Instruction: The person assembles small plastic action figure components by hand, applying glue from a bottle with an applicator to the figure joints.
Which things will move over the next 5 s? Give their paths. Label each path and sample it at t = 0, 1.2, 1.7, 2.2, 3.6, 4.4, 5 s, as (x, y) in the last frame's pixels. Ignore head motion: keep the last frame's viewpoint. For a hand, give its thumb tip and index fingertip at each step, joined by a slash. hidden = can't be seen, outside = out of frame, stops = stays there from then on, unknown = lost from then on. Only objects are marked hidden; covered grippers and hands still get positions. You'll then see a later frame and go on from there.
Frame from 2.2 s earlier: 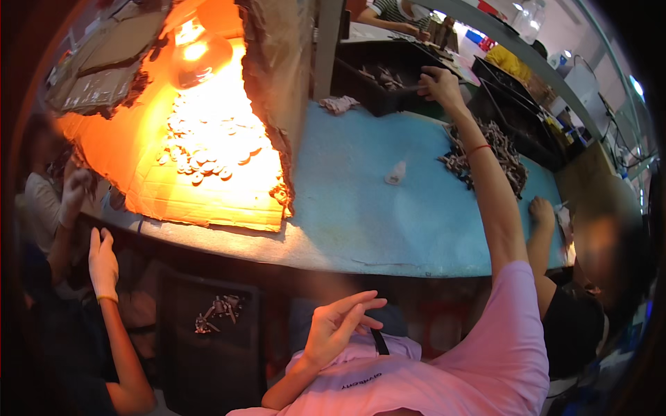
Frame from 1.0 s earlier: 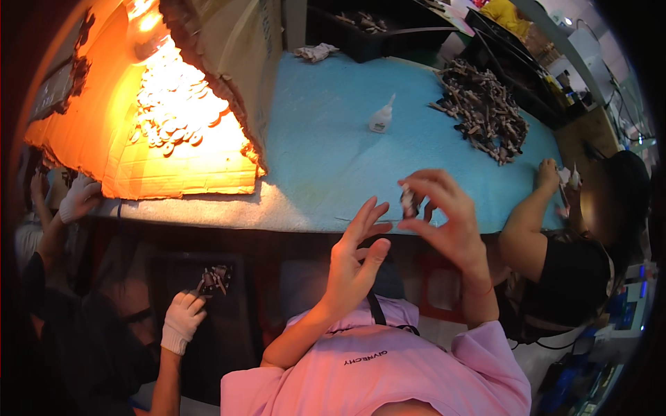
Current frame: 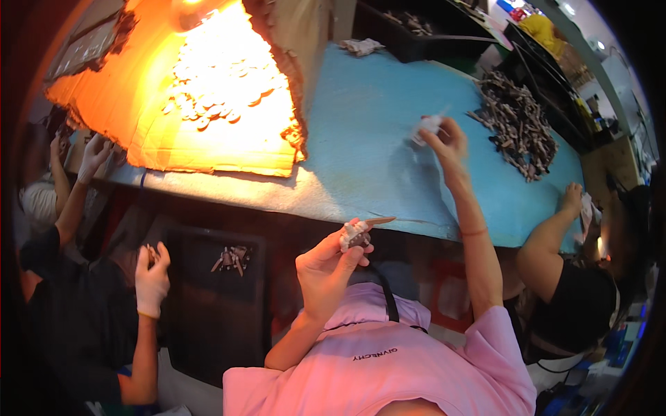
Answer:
action figure body with sword: (356, 236) (339, 248) (340, 247) (342, 248) (347, 263) stops
white glue bottle with applicator: (428, 129) (425, 298) (422, 295) (427, 295) (441, 296) stops
left hand: (358, 250)/(356, 223) (344, 260)/(330, 233) (344, 258)/(332, 233) (346, 260)/(335, 233) (342, 261)/(341, 243) stops
right hand: (420, 134)/(426, 123) (407, 318)/(437, 286) (409, 321)/(438, 283) (412, 322)/(440, 282) (416, 323)/(445, 284) unknown

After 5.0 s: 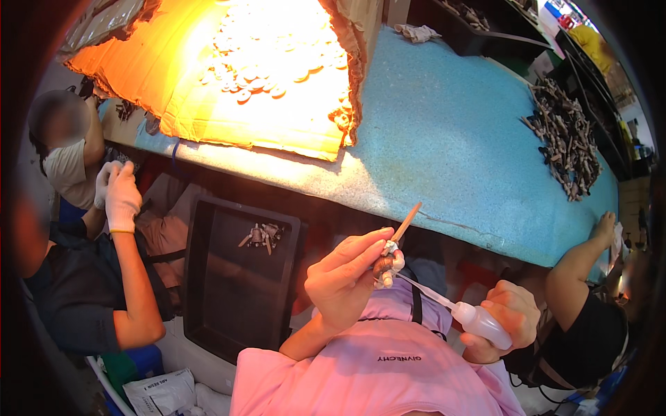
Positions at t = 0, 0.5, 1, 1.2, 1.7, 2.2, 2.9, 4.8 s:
action figure body with sword: (387, 263) (385, 262) (386, 263) (387, 263) (387, 263) (390, 259) (387, 258) (378, 251)
white glue bottle with applicator: (482, 324) (483, 324) (485, 323) (487, 321) (484, 321) (487, 325) (469, 328) (526, 257)
left hand: (379, 258)/(385, 241) (385, 266)/(383, 241) (386, 272)/(384, 244) (388, 273)/(385, 245) (388, 277)/(386, 248) (392, 278)/(389, 248) (391, 277)/(386, 247) (386, 270)/(382, 242)

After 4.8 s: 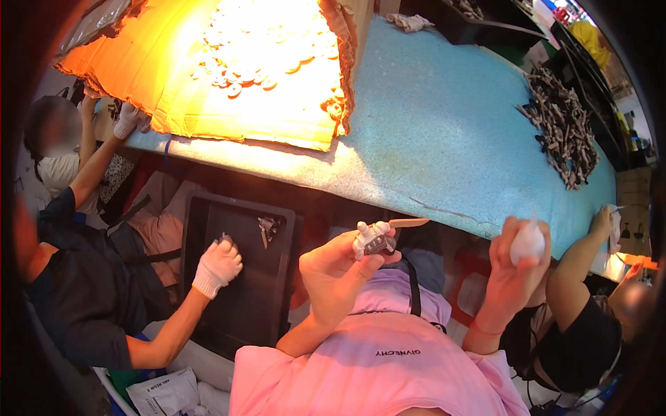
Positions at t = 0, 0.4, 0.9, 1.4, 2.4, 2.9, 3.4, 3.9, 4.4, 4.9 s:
action figure body with sword: (375, 240) (347, 234) (311, 236) (282, 251) (365, 241) (372, 241) (367, 241) (370, 241) (378, 239) (387, 249)
white glue bottle with applicator: (527, 244) (472, 112) (459, 106) stops
small beige plastic collar piece: hidden hidden hidden hidden (385, 254) (390, 250) (383, 250) (383, 251) (391, 255) (394, 264)
left hand: (383, 260)/(378, 231) (351, 250)/(347, 226) (321, 252)/(305, 231) (294, 265)/(276, 248) (363, 247)/(349, 237) (366, 247)/(357, 240) (359, 246)/(354, 240) (362, 249)/(354, 232) (370, 259)/(369, 220) (380, 273)/(378, 229)
right hand: (528, 269)/(522, 230) (460, 124)/(464, 110) (437, 157)/(431, 147) (320, 117)/(326, 121) (397, 253)/(389, 236) (399, 249)/(398, 234) (390, 251)/(406, 231) (387, 253)/(410, 235) (399, 257)/(409, 235) (407, 259)/(414, 239)

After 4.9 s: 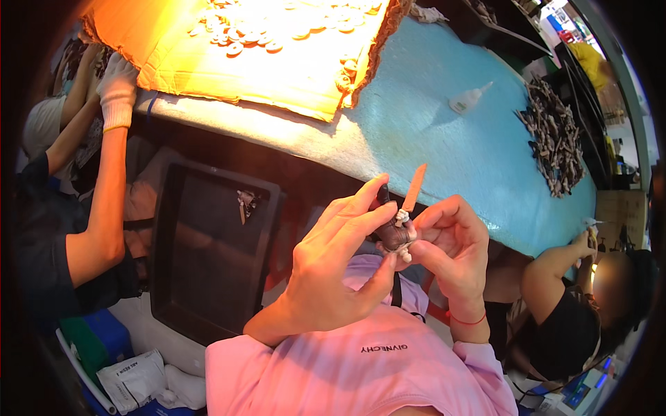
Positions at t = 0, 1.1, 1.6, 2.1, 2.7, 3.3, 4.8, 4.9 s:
action figure body with sword: (395, 231) (410, 239) (420, 243) (414, 232) (413, 224) (423, 242) (418, 238) (417, 236)
small beige plastic collar piece: (402, 248) (416, 256) (424, 260) (411, 246) (399, 214) (408, 238) (401, 231) (400, 228)
left hand: (384, 256)/(391, 208) (392, 262)/(415, 215) (402, 263)/(424, 219) (401, 247)/(412, 199) (383, 219)/(425, 207) (374, 212)/(435, 225) (378, 207)/(449, 222) (377, 206)/(450, 220)
right hand: (414, 243)/(422, 223) (422, 254)/(431, 206) (430, 259)/(435, 204) (445, 243)/(448, 197) (433, 245)/(463, 198) (421, 261)/(447, 238) (455, 292)/(480, 208) (458, 288)/(477, 205)

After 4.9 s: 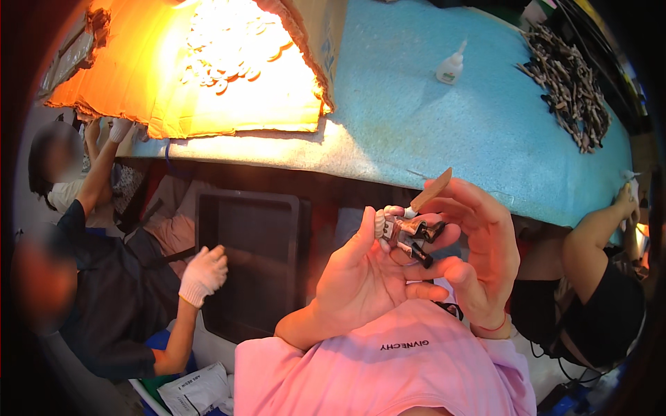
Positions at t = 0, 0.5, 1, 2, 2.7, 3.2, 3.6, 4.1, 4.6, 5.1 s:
action figure body with sword: (399, 229) (405, 248) (398, 258) (425, 256) (426, 259) (421, 261) (416, 241) (425, 236) (444, 257) (446, 258)
small beige plastic collar piece: (379, 224) (387, 257) (373, 268) (399, 246) (401, 247) (400, 249) (397, 233) (405, 227) (429, 258) (437, 267)
left hand: (355, 204)/(433, 205) (380, 266)/(417, 220) (388, 283)/(407, 232) (411, 261)/(391, 230) (406, 260)/(396, 241) (398, 266)/(396, 243) (388, 246)/(395, 223) (397, 245)/(403, 219) (424, 281)/(440, 215) (440, 292)/(455, 243)
right hand: (435, 283)/(455, 184) (446, 282)/(474, 162) (405, 293)/(430, 187) (411, 275)/(434, 245) (413, 276)/(431, 250) (414, 276)/(432, 250) (414, 259)/(433, 247) (423, 249)/(439, 232) (427, 276)/(441, 237) (430, 252)/(447, 211)

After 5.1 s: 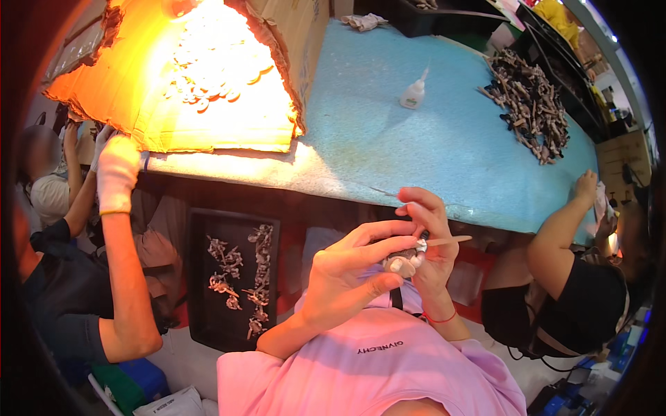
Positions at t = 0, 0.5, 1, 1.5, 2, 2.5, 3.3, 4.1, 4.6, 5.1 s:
action figure body with sword: (407, 258) (389, 251) (390, 247) (395, 255) (387, 232) (391, 247) (392, 246) (394, 260) (415, 278) (423, 255)
small beige plastic collar piece: (400, 266) (395, 259) (401, 258) (404, 268) (373, 221) (380, 232) (377, 245) (392, 273) (415, 290) (425, 266)
left hand: (403, 287)/(413, 243) (391, 277)/(385, 233) (399, 276)/(395, 232) (403, 280)/(406, 244) (348, 222)/(393, 221) (357, 217)/(405, 228) (378, 258)/(400, 238) (409, 292)/(398, 236) (416, 296)/(417, 247) (426, 276)/(428, 232)
right hand: (393, 256)/(406, 218) (409, 264)/(400, 180) (400, 268)/(391, 209) (403, 280)/(405, 210) (401, 250)/(441, 190) (408, 259)/(425, 216) (408, 263)/(450, 192) (410, 284)/(390, 214) (431, 308)/(448, 216) (443, 280)/(452, 200)

